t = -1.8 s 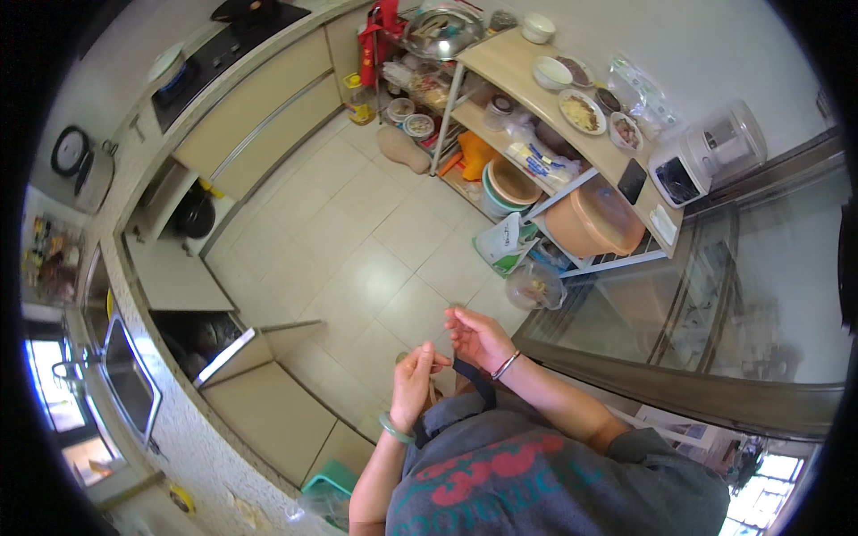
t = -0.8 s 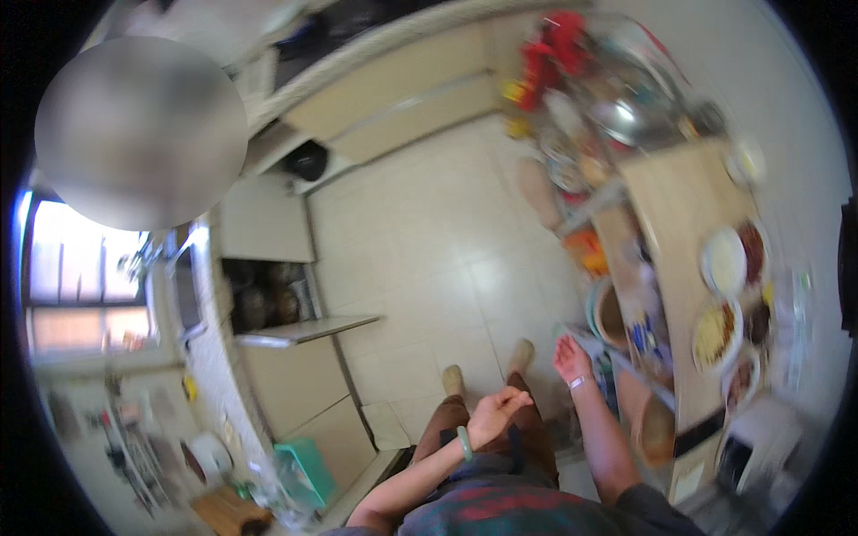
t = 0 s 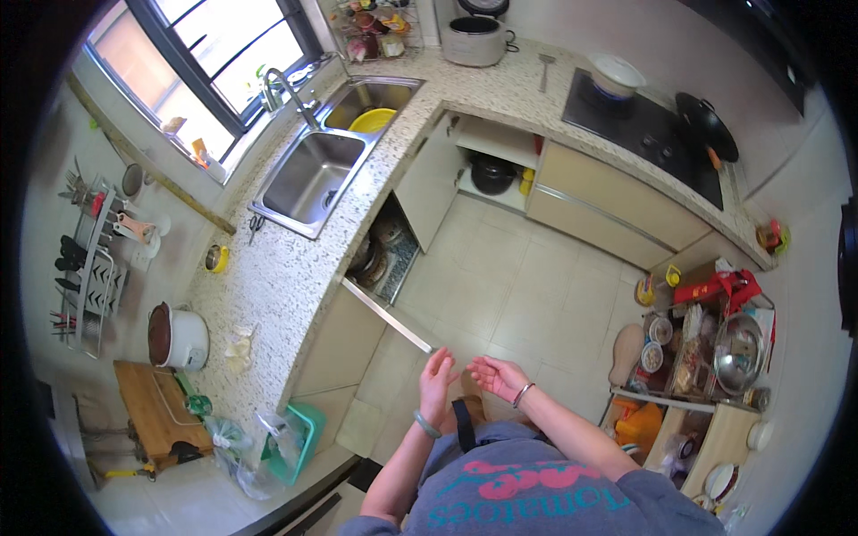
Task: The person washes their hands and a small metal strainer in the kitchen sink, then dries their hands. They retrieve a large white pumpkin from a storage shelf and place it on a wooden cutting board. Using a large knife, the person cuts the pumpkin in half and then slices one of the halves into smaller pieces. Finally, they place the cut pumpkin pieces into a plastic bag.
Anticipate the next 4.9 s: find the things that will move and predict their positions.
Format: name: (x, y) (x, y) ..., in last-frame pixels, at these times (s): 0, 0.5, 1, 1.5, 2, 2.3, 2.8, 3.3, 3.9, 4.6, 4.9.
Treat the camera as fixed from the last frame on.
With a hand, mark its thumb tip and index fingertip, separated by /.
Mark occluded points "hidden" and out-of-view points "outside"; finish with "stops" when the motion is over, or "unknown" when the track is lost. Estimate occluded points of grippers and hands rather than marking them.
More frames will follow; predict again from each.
beige cabinet door with metal edge: (386, 322) (395, 329) (404, 318) (410, 302) (413, 292) (422, 302) (429, 328) (417, 344) hidden hidden hidden
steel wool scrubber: (328, 200) (328, 200) (328, 200) (328, 200) (328, 200) (328, 200) (328, 200) (336, 209) (329, 174) stops
left hand: (448, 359)/(444, 349) (415, 339)/(413, 338) (429, 323)/(426, 322) (435, 285)/(438, 285) (441, 280)/(442, 277) (438, 292)/(436, 297) (447, 328)/(430, 342) (433, 348)/(410, 359) (333, 259)/(330, 256) (331, 221)/(330, 215) (333, 221)/(332, 216)
right hand: (487, 357)/(474, 360) (444, 343)/(447, 356) (449, 315)/(458, 329) (455, 280)/(458, 293) (420, 203)/(423, 213) (349, 165)/(349, 174) (339, 191)/(337, 193) (342, 209)/(340, 212) (340, 176)/(330, 171) (355, 210)/(354, 211) (358, 211)/(356, 213)

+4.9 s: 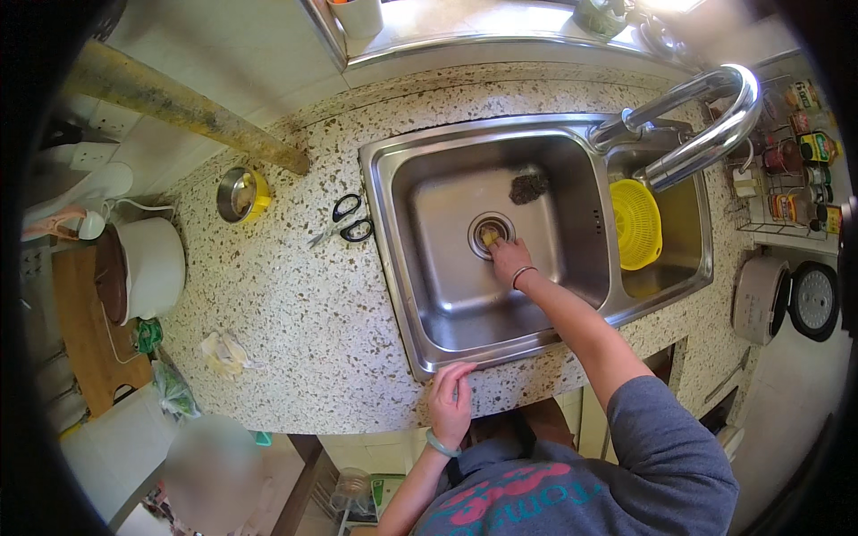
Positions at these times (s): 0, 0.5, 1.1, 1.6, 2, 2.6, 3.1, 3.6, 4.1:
small metal sink strainer: (491, 234) (490, 234) (537, 332) (461, 482) (320, 516) (226, 487) (230, 439) (217, 445) (212, 450)
yellow food scraps: (491, 236) (490, 234) (532, 314) (457, 460) (322, 502) (228, 477) (226, 458) (225, 439) (225, 439)
clear plastic bin liner: (236, 442) (236, 442) (236, 442) (236, 442) (236, 442) (212, 439) (228, 424) stops
left hand: (465, 376)/(471, 366) (469, 371)/(475, 363) (484, 323)/(515, 301) (419, 457)/(443, 441) (306, 499)/(311, 489) (216, 483)/(218, 470) (243, 439)/(222, 429) (228, 447)/(212, 430) (205, 449)/(207, 432)
right hand: (499, 258)/(495, 251) (502, 246)/(498, 245) (561, 332)/(557, 327) (496, 483)/(498, 482) (346, 517)/(337, 515) (246, 496)/(240, 489) (243, 449)/(238, 444) (239, 444)/(234, 439) (232, 456)/(228, 450)

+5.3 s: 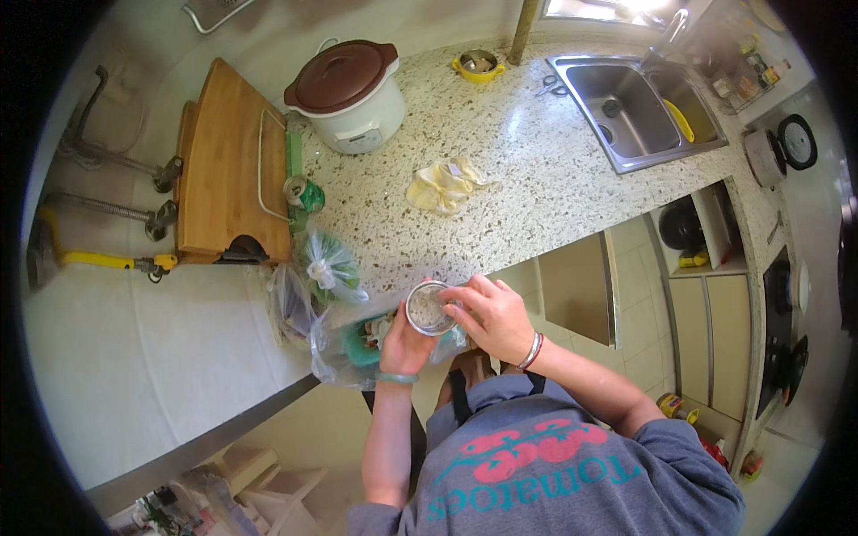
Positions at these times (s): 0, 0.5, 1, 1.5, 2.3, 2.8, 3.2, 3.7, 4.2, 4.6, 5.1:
small metal sink strainer: (430, 308) (507, 242) (600, 128) (595, 150) (603, 134) stops
black-handled scissors: (552, 87) (552, 87) (552, 87) (552, 87) (553, 85) (542, 71) (539, 60) stops
pale yellow dishcloth: (446, 185) (446, 185) (446, 185) (446, 185) (446, 185) (446, 185) (451, 189) (522, 82) (550, 94) (524, 140) (495, 132)
left hand: (400, 301)/(427, 283) (477, 224)/(504, 213) (585, 141)/(582, 141) (583, 131)/(584, 128) (539, 102)/(539, 92) (514, 134)/(512, 123) (457, 202)/(441, 181) (545, 109)/(533, 85) (572, 125)/(568, 102) (539, 172)/(528, 143) (513, 159)/(491, 136)
right hand: (453, 308)/(451, 294) (528, 231)/(529, 232) (615, 130)/(613, 134) (608, 151)/(609, 154) (563, 97)/(562, 90) (546, 87)/(554, 86) (543, 81)/(546, 81) (530, 105)/(532, 94) (556, 120)/(564, 107) (518, 173)/(523, 150) (501, 145)/(497, 127)

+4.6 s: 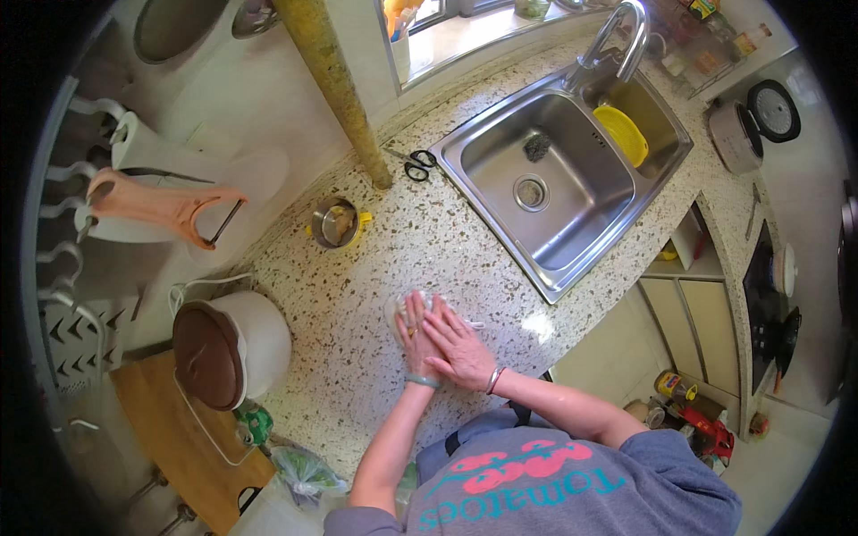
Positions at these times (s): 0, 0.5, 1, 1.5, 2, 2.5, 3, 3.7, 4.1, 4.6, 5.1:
pale yellow dishcloth: (422, 319) (386, 324) (486, 228) (531, 283) (483, 370) (536, 315) (607, 242) (606, 256) stops
left hand: (454, 324)/(431, 293) (421, 319)/(388, 297) (505, 244)/(495, 222) (546, 311)/(543, 279) (492, 392)/(487, 360) (546, 337)/(544, 303) (612, 273)/(624, 244) (487, 342)/(480, 324) (321, 407)/(306, 398) (174, 453)/(159, 456) (175, 462)/(164, 462)
right hand: (427, 359)/(426, 320) (399, 331)/(388, 300) (500, 241)/(502, 223) (536, 303)/(546, 279) (486, 396)/(491, 367) (545, 337)/(547, 306) (619, 262)/(625, 240) (480, 324)/(469, 310) (345, 394)/(336, 380) (204, 450)/(210, 432) (211, 458)/(217, 442)

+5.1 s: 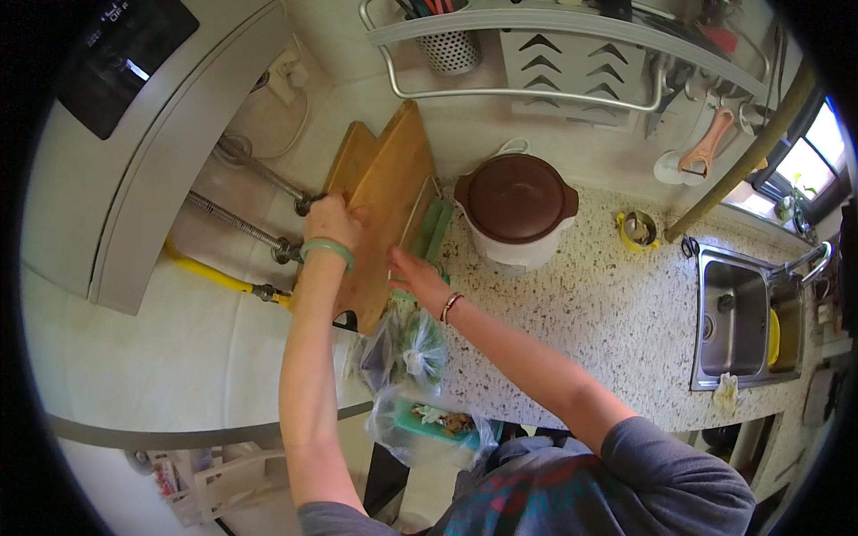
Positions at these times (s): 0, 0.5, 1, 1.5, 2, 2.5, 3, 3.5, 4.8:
large wooden cutting board: (379, 214) (328, 296) (479, 319) (606, 356) (620, 367) (617, 369) (618, 365) (620, 361) (644, 359)
left hand: (362, 211)/(340, 199) (286, 319)/(255, 293) (470, 350)/(449, 304) (604, 305)/(605, 284) (618, 306)/(619, 290) (613, 304)/(615, 289) (612, 303)/(612, 289) (608, 295)/(611, 280) outside
right hand: (397, 249)/(392, 250) (399, 297)/(397, 293) (532, 362)/(515, 358) (628, 410)/(603, 415) (640, 410)/(610, 425) (641, 407)/(610, 424) (640, 407)/(610, 427) (642, 404)/(615, 428) outside

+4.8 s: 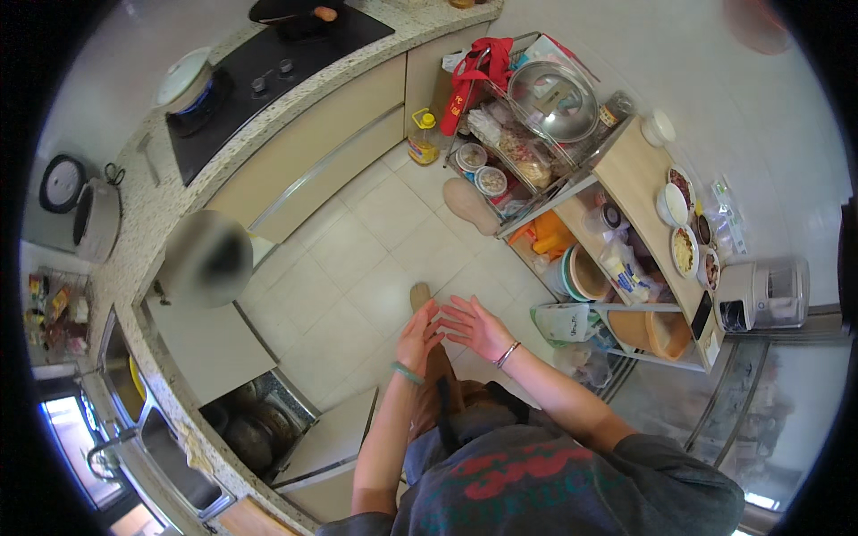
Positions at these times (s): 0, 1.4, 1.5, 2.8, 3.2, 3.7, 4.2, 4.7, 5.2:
large pale pumpkin: (471, 205) (463, 204) (463, 203) (390, 302) (338, 498) outside outside outside outside
left hand: (420, 310)/(428, 302) (451, 183)/(450, 186) (447, 187)/(446, 189) (380, 382)/(386, 365) (370, 517)/(363, 501) outside outside outside outside
right hand: (473, 296)/(449, 299) (502, 226)/(499, 231) (499, 229)/(496, 235) (406, 236)/(405, 227) (283, 404)/(282, 386) (251, 535)/(249, 521) outside/(247, 534) outside/(243, 529) outside

